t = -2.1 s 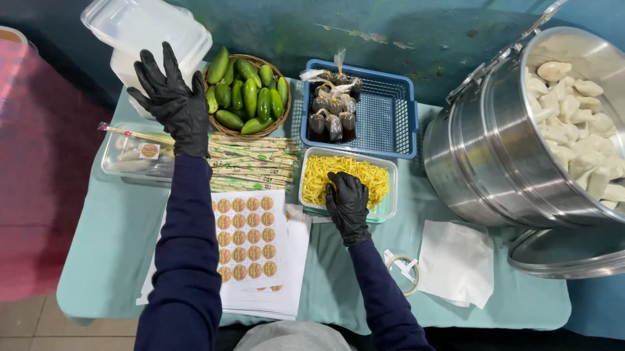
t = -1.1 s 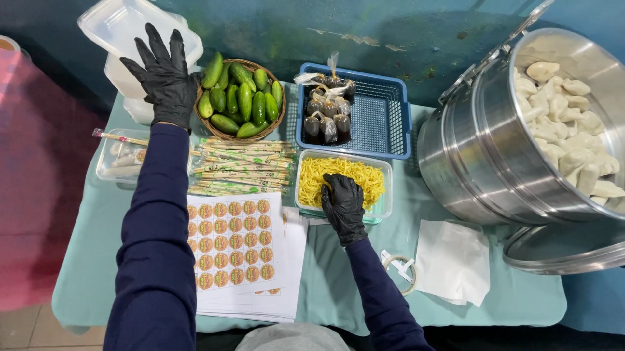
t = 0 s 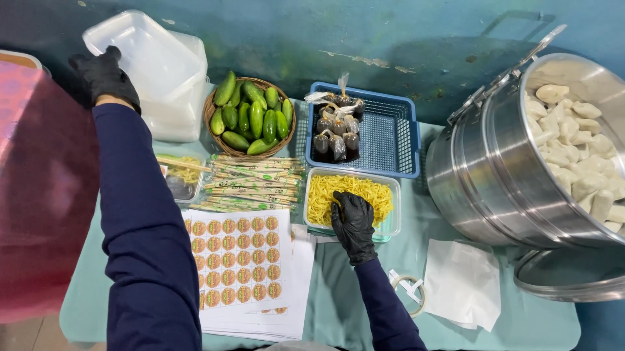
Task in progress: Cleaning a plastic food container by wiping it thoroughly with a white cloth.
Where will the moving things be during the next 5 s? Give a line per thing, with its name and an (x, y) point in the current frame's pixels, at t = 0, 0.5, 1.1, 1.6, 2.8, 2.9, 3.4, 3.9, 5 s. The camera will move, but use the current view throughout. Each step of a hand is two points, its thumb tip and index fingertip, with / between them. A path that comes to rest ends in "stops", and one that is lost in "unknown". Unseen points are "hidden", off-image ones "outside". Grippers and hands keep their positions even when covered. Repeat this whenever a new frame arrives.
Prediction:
stack of translucent plastic lids: (142, 55) (287, 193) (318, 241) (315, 238) (336, 247) (339, 249) (343, 249) (339, 252) (181, 76)
clear plastic food container: hidden hidden hidden hidden hidden hidden (164, 72) (147, 61) (241, 266)
left hand: (115, 47)/(90, 53) (252, 173)/(240, 149) (274, 226)/(292, 209) (283, 225)/(289, 207) (193, 118)/(189, 105) (178, 103)/(183, 103) (166, 104)/(172, 108) (156, 98)/(162, 85) (231, 316)/(245, 307)
right hand: (334, 205)/(335, 193) (360, 215)/(356, 193) (348, 235)/(353, 218) (349, 233)/(343, 230) (354, 252)/(361, 228) (358, 255)/(361, 228) (361, 255)/(364, 231) (358, 258)/(359, 235) (212, 51)/(226, 45)

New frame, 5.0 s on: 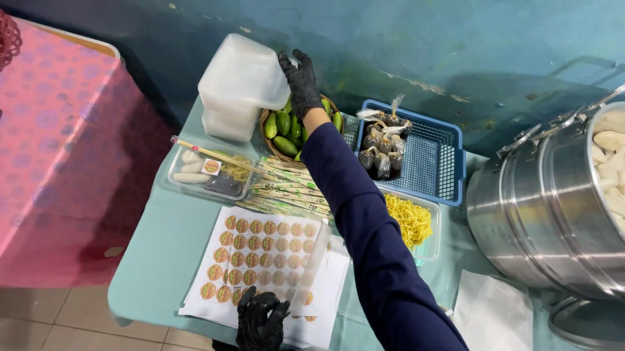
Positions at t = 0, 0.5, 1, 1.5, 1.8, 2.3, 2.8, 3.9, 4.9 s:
stack of translucent plastic lids: (252, 74) (259, 80) (265, 79) (221, 47) (237, 58) (272, 95) stops
clear plastic food container: (285, 261) (331, 257) (374, 283) (374, 284) (373, 280) (395, 265) (367, 250) (302, 217) (308, 226)
left hand: (271, 309)/(287, 302) (314, 296)/(323, 301) (272, 93)/(288, 91) (241, 66)/(238, 62) (252, 69)/(255, 67) (328, 212)/(321, 188) (339, 255)/(328, 224) (277, 235)/(263, 209) (284, 241)/(268, 216)
right hand: (283, 55)/(293, 50) (376, 241)/(366, 216) (421, 281)/(414, 259) (418, 281)/(410, 259) (418, 279)/(409, 256) (423, 281)/(430, 268) (439, 283)/(449, 273) (454, 335)/(468, 315) (463, 302)/(474, 275)

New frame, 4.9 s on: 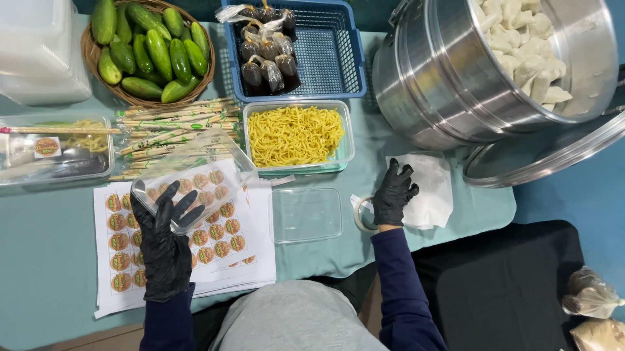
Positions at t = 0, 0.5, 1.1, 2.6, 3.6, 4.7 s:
clear plastic food container: (195, 178) (198, 180) (232, 183) (277, 202) (296, 197) (294, 198)
white wiping cloth: (425, 189) (434, 192) (416, 190) (286, 179) (262, 184) (255, 189)
left hand: (166, 206)/(137, 185) (170, 206)/(142, 183) (205, 206)/(175, 180) (232, 202)/(239, 179) (257, 192)/(246, 165) (236, 187)/(246, 169)
right hand: (391, 191)/(395, 163) (467, 198)/(496, 183) (369, 190)/(379, 168) (286, 196)/(278, 180) (273, 219)/(258, 208) (267, 222)/(249, 204)

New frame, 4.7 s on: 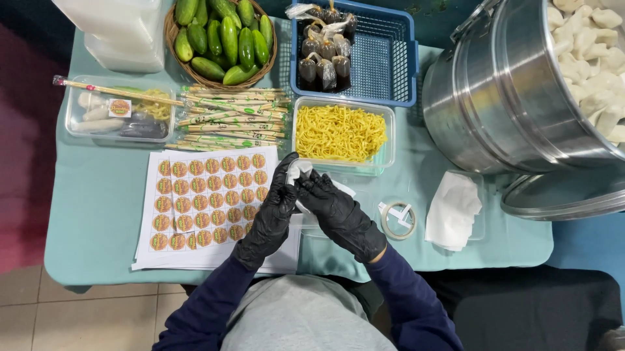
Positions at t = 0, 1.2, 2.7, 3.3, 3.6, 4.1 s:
white wiping cloth: (301, 174) (317, 180) (316, 179) (347, 168) (343, 186) (309, 203)
left hand: (275, 172)/(286, 158) (276, 178)/(286, 163) (288, 184)/(298, 167) (281, 184)/(292, 164) (285, 190)/(287, 162) (272, 178)/(287, 159)
right hand: (302, 209)/(289, 188) (321, 203)/(307, 184) (320, 201)/(308, 180) (345, 192)/(342, 164) (334, 207)/(331, 190) (311, 213)/(311, 208)

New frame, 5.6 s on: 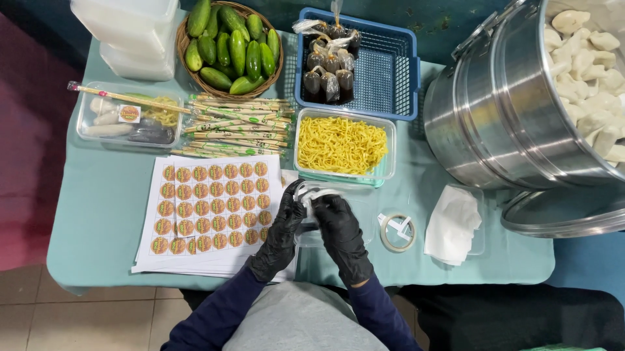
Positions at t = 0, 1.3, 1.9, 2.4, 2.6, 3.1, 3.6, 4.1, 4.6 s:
clear plastic food container: (330, 213) (338, 212) (344, 209) (340, 206) (331, 208) (330, 211) (331, 206) (329, 210) (328, 211)
white wiping cloth: (314, 196) (311, 194) (324, 191) (314, 187) (342, 187) (327, 190) (321, 187) (315, 188) (300, 212)
left hand: (303, 203)/(297, 179) (305, 206)/(304, 182) (313, 206)/(312, 181) (308, 209)/(304, 177) (296, 200)/(299, 175) (297, 201)/(298, 178) (287, 208)/(292, 187) (283, 194)/(295, 178) (291, 190)/(301, 174)
right hand: (313, 206)/(315, 196) (309, 215)/(305, 205) (332, 206)/(322, 192) (326, 217)/(307, 198) (350, 205)/(336, 182) (335, 201)/(324, 187) (321, 197)/(318, 187) (322, 204)/(312, 191) (299, 216)/(294, 217)

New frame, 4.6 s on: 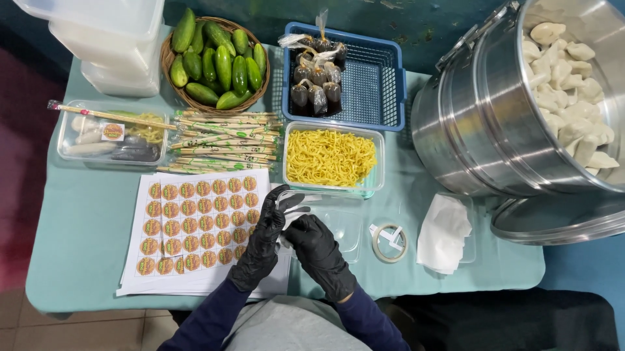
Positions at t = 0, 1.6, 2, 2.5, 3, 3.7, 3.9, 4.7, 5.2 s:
clear plastic food container: (318, 224) (314, 221) (313, 222) (317, 224) (319, 225) (310, 219) (313, 227) (310, 228) (305, 224)
white wiping cloth: (289, 226) (290, 211) (321, 202) (305, 218) (287, 228) (315, 231) (292, 246) (290, 251) (286, 245)
left hand: (280, 204)/(290, 187) (283, 215)/(282, 193) (270, 211)/(275, 190) (273, 212)/(277, 188) (274, 209)/(277, 182) (262, 205)/(272, 182) (266, 209)/(276, 185) (265, 212)/(275, 191) (257, 206)/(267, 186)
right hand: (288, 231)/(283, 232) (293, 227)/(288, 214) (324, 206)/(321, 200) (310, 217)/(305, 204) (292, 228)/(281, 220) (309, 230)/(312, 229) (300, 246)/(295, 236) (294, 263)/(291, 246) (287, 263)/(289, 241)

